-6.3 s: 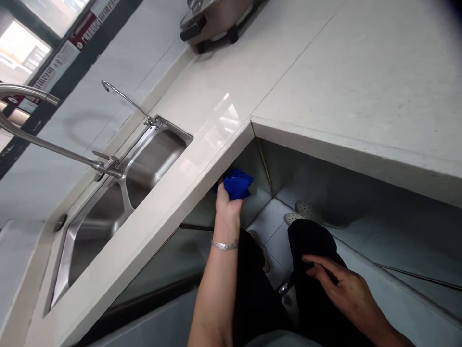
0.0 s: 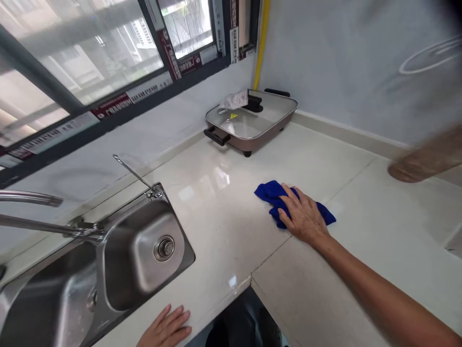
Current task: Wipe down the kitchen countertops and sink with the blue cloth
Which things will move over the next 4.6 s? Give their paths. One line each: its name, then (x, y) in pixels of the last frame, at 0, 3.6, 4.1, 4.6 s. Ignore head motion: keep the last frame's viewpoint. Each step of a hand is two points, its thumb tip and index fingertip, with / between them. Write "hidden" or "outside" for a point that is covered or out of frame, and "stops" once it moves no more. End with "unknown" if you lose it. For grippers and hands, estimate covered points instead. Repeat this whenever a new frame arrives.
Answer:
blue cloth: (289, 203) (173, 180) (163, 176) (181, 179)
right hand: (281, 210)/(279, 198) (170, 186)/(167, 180) (158, 182)/(155, 180) (177, 184)/(176, 181)

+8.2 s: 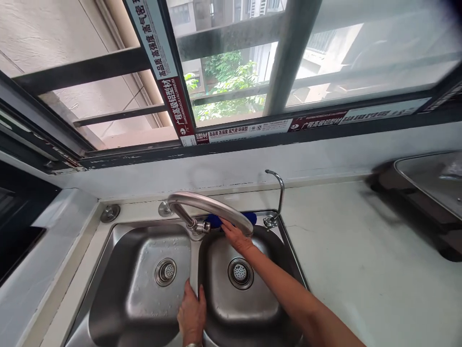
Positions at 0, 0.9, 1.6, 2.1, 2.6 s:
blue cloth: hidden (210, 221) (196, 262) (281, 297) (320, 272)

